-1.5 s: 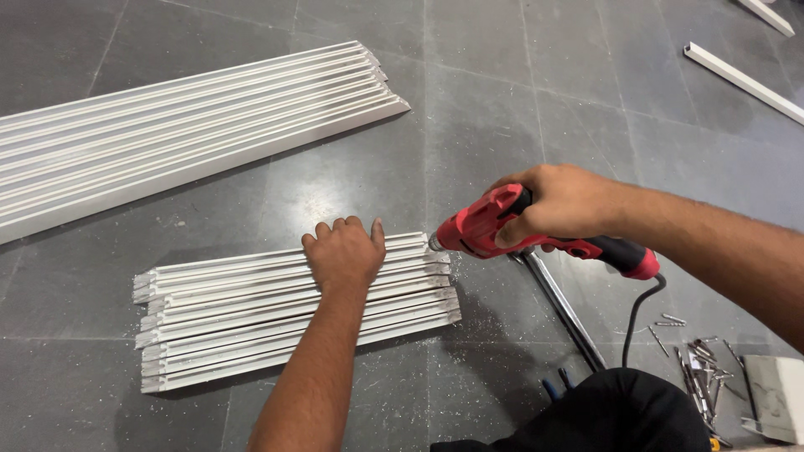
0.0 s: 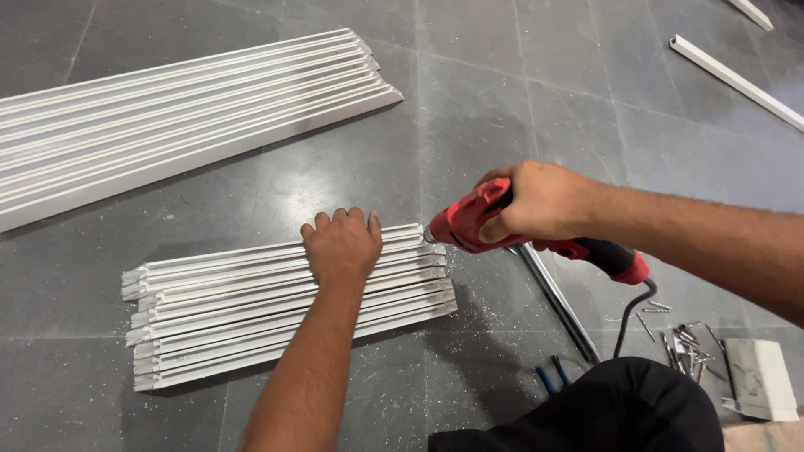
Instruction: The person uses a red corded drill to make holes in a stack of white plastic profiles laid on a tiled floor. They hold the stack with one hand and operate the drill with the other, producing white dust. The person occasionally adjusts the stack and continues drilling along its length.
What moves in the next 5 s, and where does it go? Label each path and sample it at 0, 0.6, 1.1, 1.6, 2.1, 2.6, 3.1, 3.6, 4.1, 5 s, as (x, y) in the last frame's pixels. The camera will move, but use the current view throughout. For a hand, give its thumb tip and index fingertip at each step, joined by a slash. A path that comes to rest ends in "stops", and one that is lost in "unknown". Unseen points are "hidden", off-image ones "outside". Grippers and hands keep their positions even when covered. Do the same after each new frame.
red corded drill: (509, 226) (484, 222) (454, 223) (520, 216) (525, 228) (538, 240) (523, 216) (509, 211) (512, 209) (485, 212)
right hand: (494, 240)/(486, 200) (488, 248)/(476, 201) (481, 251)/(464, 213) (504, 225)/(491, 199) (532, 223)/(515, 222) (552, 247)/(529, 233) (517, 234)/(500, 193) (500, 229)/(487, 186) (505, 227)/(490, 186) (478, 226)/(472, 193)

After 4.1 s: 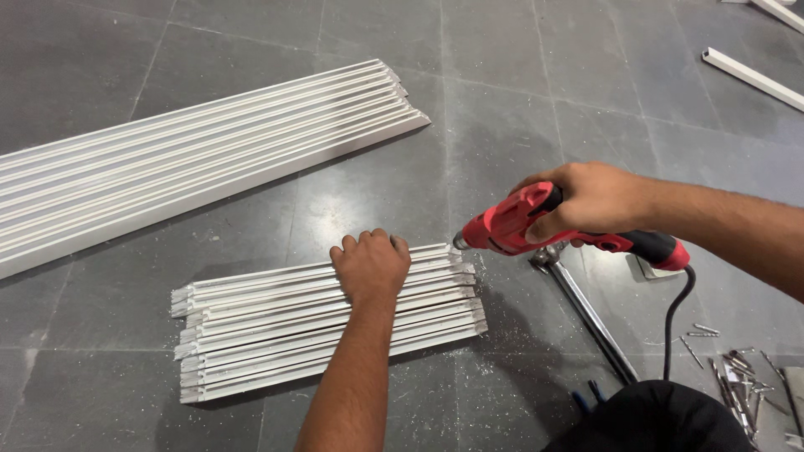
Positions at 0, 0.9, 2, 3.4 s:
red corded drill: (540, 222) (513, 226) (477, 226) (533, 224)
right hand: (533, 240)/(517, 200) (506, 240)/(499, 208) (512, 248)/(486, 224) (547, 224)/(526, 219)

